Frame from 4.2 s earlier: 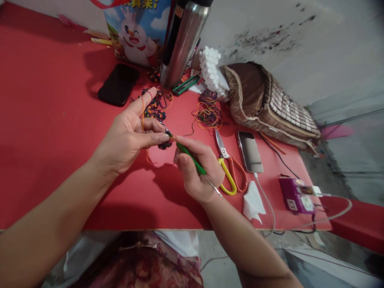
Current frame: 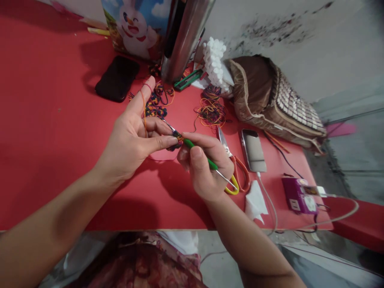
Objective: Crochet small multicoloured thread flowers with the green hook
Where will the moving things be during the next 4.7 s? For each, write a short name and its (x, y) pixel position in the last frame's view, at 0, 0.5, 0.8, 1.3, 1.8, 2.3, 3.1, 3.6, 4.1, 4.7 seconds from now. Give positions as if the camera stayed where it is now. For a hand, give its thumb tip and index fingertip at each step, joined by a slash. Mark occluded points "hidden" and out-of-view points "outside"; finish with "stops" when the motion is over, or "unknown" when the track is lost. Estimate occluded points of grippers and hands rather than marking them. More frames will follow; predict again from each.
green crochet hook: (205, 159) (204, 161) (207, 158) (211, 160) (196, 166) (201, 164) (213, 159) (215, 160) (208, 176) (235, 187)
multicoloured crochet flower with thread: (175, 142) (174, 139) (174, 141) (174, 142) (175, 144) (175, 146) (184, 137) (188, 134) (176, 152) (199, 156)
left hand: (179, 139)/(152, 80) (179, 136)/(146, 78) (180, 137)/(145, 77) (180, 138)/(144, 72) (188, 140)/(150, 81) (183, 142)/(160, 87) (169, 107)/(172, 116) (159, 100)/(159, 123) (135, 81)/(161, 71) (175, 124)/(169, 171)
right hand: (191, 149)/(180, 136) (193, 152)/(182, 135) (196, 146)/(183, 137) (199, 144)/(184, 141) (177, 151)/(172, 138) (181, 149)/(175, 129) (195, 142)/(186, 125) (199, 141)/(192, 123) (187, 156)/(178, 142) (209, 168)/(205, 147)

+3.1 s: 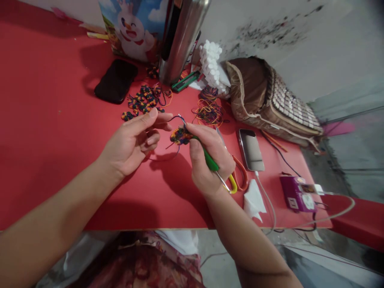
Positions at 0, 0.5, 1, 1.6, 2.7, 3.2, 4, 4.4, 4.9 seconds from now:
green crochet hook: (208, 158) (211, 158) (204, 174) (229, 184) (200, 174) (199, 169) (246, 155) (216, 159) (208, 179)
multicoloured crochet flower with thread: (181, 137) (184, 134) (173, 152) (194, 154) (175, 150) (174, 146) (225, 118) (194, 132) (179, 153)
left hand: (165, 108)/(169, 117) (156, 102)/(156, 124) (132, 83)/(158, 74) (171, 124)/(167, 170) (187, 136)/(183, 109) (173, 113)/(178, 111) (166, 111)/(167, 125) (113, 56)/(133, 93) (147, 89)/(161, 96)
right hand: (192, 141)/(182, 125) (195, 140)/(188, 124) (183, 155)/(174, 141) (204, 166)/(199, 146) (181, 154)/(175, 141) (182, 151)/(175, 136) (235, 133)/(240, 109) (205, 138)/(201, 122) (191, 160)/(184, 144)

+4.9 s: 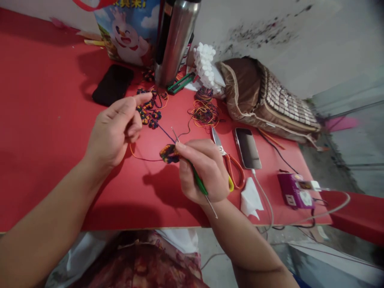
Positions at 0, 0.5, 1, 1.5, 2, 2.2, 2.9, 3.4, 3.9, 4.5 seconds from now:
green crochet hook: (197, 178) (210, 169) (192, 173) (188, 163) (189, 160) (190, 158) (185, 164) (189, 158) (192, 159) (195, 158)
multicoloured crochet flower with thread: (170, 154) (185, 142) (168, 152) (169, 144) (167, 144) (168, 143) (166, 146) (165, 143) (162, 139) (160, 138)
left hand: (140, 94)/(154, 100) (126, 99)/(130, 161) (175, 140)/(177, 111) (175, 145)/(165, 102) (174, 142)/(163, 102) (175, 138)/(161, 105) (177, 142)/(156, 100) (170, 137)/(156, 102) (167, 135)/(154, 103) (165, 131)/(150, 99)
right hand: (183, 160)/(174, 145) (194, 149)/(188, 132) (177, 155)/(168, 142) (173, 153)/(167, 135) (174, 152)/(167, 140) (175, 151)/(169, 137) (169, 152)/(164, 139) (174, 152)/(168, 138) (177, 149)/(169, 138) (179, 149)/(171, 138)

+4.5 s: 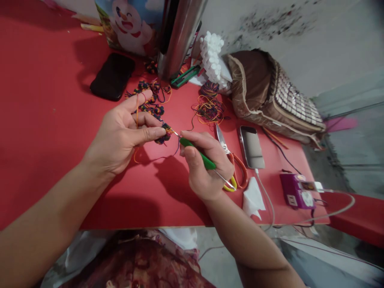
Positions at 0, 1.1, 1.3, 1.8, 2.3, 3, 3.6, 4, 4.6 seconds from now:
green crochet hook: (203, 158) (201, 161) (201, 162) (193, 170) (195, 170) (196, 171) (189, 163) (186, 162) (198, 177)
multicoloured crochet flower with thread: (163, 134) (157, 131) (158, 130) (157, 129) (159, 130) (163, 137) (164, 138) (162, 142) (163, 154)
left hand: (170, 128)/(153, 91) (165, 128)/(152, 84) (166, 128)/(152, 79) (165, 126)/(153, 80) (167, 127)/(152, 79) (175, 132)/(151, 79) (172, 133)/(144, 80) (173, 137)/(151, 95) (175, 149)/(149, 109)
right hand: (186, 147)/(177, 135) (183, 152)/(175, 139) (181, 152)/(174, 139) (177, 152)/(165, 145) (178, 154)/(169, 143) (179, 153)/(169, 142) (172, 149)/(165, 137) (169, 153)/(163, 134) (177, 164)/(170, 150)

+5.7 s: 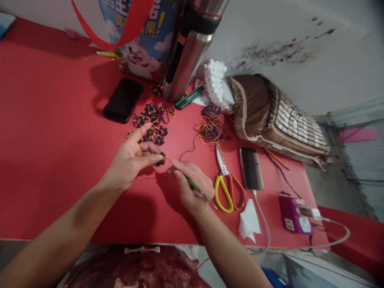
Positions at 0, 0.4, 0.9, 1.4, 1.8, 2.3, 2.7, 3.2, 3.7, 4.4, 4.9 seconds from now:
green crochet hook: (191, 182) (193, 183) (197, 180) (187, 187) (189, 187) (191, 184) (191, 188) (189, 190) (188, 191) (185, 192) (184, 193)
multicoloured crochet flower with thread: (160, 159) (160, 158) (169, 163) (167, 165) (165, 166) (161, 162) (159, 161) (158, 161) (156, 161) (156, 161) (153, 161)
left hand: (167, 155)/(148, 123) (167, 155)/(151, 119) (174, 161)/(152, 123) (174, 161)/(151, 123) (171, 166)/(157, 130) (166, 160)/(153, 126) (165, 159)/(151, 123) (163, 159)/(152, 123) stops
right hand: (175, 172)/(169, 161) (177, 171)/(169, 161) (184, 171)/(175, 159) (173, 172)/(167, 159) (174, 176)/(169, 162) (177, 175)/(171, 163) (176, 176)/(170, 165) (176, 176)/(168, 169) (174, 177)/(167, 171) (173, 179)/(165, 170) (172, 181)/(162, 172)

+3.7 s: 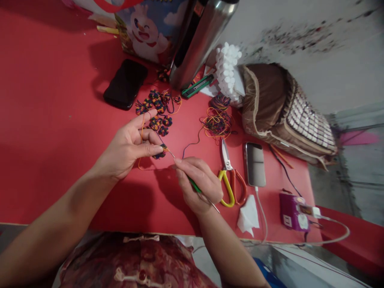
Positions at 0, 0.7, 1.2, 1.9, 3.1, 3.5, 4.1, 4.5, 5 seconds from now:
green crochet hook: (193, 184) (191, 184) (189, 185) (193, 183) (196, 181) (187, 184) (192, 170) (194, 181) (196, 182)
multicoloured crochet flower with thread: (160, 151) (159, 151) (156, 151) (163, 152) (164, 156) (168, 155) (170, 155) (169, 159) (164, 154)
left hand: (168, 149)/(155, 111) (167, 147)/(155, 111) (165, 149)/(157, 108) (170, 151)/(159, 111) (172, 154)/(159, 106) (173, 152)/(156, 108) (178, 155)/(152, 104) (178, 158)/(160, 111) (172, 153)/(156, 110)
right hand: (178, 169)/(172, 161) (177, 170)/(170, 161) (176, 173)/(167, 163) (178, 170)/(173, 161) (178, 167)/(172, 161) (175, 166)/(171, 153) (178, 161)/(171, 149) (178, 172)/(173, 154) (180, 171)/(174, 157)

